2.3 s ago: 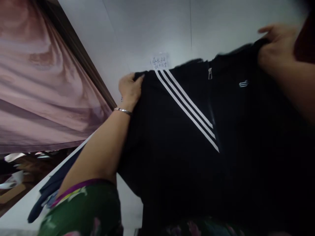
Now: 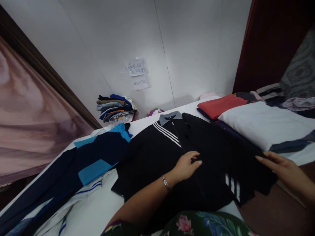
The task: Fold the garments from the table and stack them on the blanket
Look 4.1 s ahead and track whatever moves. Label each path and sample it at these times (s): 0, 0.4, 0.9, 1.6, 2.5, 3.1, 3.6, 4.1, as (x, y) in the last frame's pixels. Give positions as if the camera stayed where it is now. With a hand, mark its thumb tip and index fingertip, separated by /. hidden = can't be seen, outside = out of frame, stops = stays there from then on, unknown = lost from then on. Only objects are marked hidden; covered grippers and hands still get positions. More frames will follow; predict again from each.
black zip jacket with grey collar and white stripes: (187, 164) (184, 165) (184, 163) (183, 162) (178, 161) (175, 161) (176, 155) (180, 155)
left hand: (202, 163)/(201, 155) (210, 150)/(211, 152) unknown

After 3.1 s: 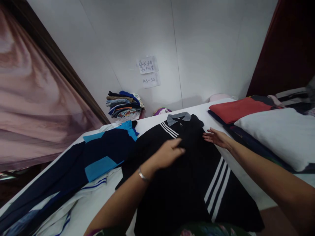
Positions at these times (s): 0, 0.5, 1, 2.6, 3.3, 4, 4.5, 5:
black zip jacket with grey collar and white stripes: (185, 167) (187, 159) (189, 158) (190, 158) (190, 159) (188, 165) (188, 169) (183, 170)
left hand: (184, 152)/(185, 153) (229, 186)/(227, 180) (228, 188)/(220, 167) (182, 138)/(183, 138) (182, 139)/(183, 137) (182, 138)/(182, 137) (196, 157)/(196, 152) (204, 172)/(200, 161)

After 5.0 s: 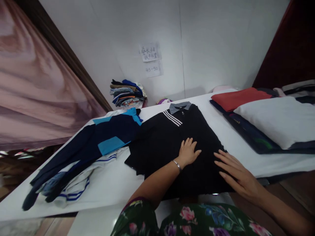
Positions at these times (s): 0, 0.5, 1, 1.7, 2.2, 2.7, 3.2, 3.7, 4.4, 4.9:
black zip jacket with grey collar and white stripes: (183, 147) (183, 147) (183, 147) (185, 142) (186, 140) (187, 140) (186, 140) (185, 146) (188, 147) (189, 149)
left hand: (201, 151)/(197, 142) (201, 150)/(197, 143) (193, 130)/(191, 126) (180, 125)/(180, 123) (179, 129)/(181, 126) (180, 130)/(182, 127) (180, 131)/(182, 128) (181, 131)/(183, 128) (135, 144)/(130, 146) (135, 150)/(134, 149)
right hand: (221, 175)/(212, 163) (208, 163)/(204, 149) (199, 146)/(200, 135) (185, 116)/(186, 113) (186, 114)/(184, 111) (187, 113)/(189, 110) (190, 125)/(190, 120) (202, 154)/(200, 143) (208, 156)/(202, 155) (206, 157)/(201, 155)

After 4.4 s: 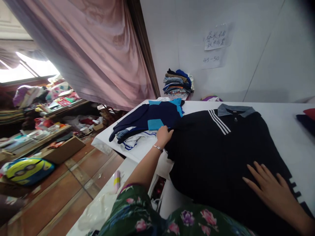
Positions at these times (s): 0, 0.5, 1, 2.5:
black zip jacket with grey collar and white stripes: (231, 161) (230, 163) (224, 167) (226, 165)
left hand: (173, 130)/(168, 130) (171, 135)/(170, 134) (213, 145)/(215, 142) (190, 150)/(190, 144)
right hand: (257, 185)/(245, 179) (254, 185)/(244, 178) (234, 158)/(229, 148) (233, 134)/(230, 127)

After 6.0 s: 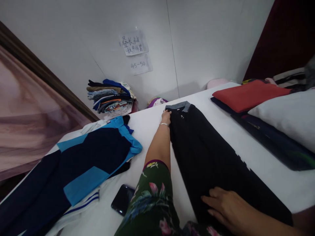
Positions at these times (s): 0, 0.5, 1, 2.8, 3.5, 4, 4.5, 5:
black zip jacket with grey collar and white stripes: (209, 157) (208, 160) (209, 158) (205, 159) (215, 168) (220, 174) (215, 182) (210, 191)
left hand: (171, 111)/(168, 108) (169, 109)/(169, 109) (170, 111)/(168, 111) (167, 118)/(164, 118) (186, 163)/(173, 154) (223, 221)/(206, 191) outside/(202, 209) outside/(190, 210)

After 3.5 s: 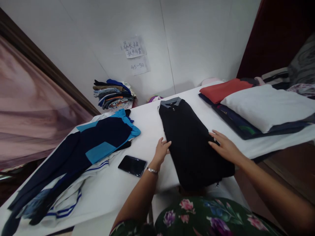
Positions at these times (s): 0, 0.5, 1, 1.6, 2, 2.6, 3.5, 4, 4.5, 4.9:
black zip jacket with grey collar and white stripes: (190, 141) (193, 143) (188, 147) (182, 150) (150, 164) (152, 157) (174, 149) (179, 147) (177, 148) (179, 146)
left hand: (171, 139)/(163, 135) (188, 165)/(182, 153) (177, 172)/(177, 161) (169, 178)/(169, 162) (114, 190)/(122, 171) (111, 190)/(122, 173) (126, 160)/(131, 155) (121, 156)/(121, 159) (124, 169)/(113, 162) (129, 172)/(111, 159)
right hand: (205, 145)/(202, 136) (221, 153)/(221, 141) (219, 161)/(218, 145) (199, 154)/(200, 139) (191, 141)/(191, 130) unknown

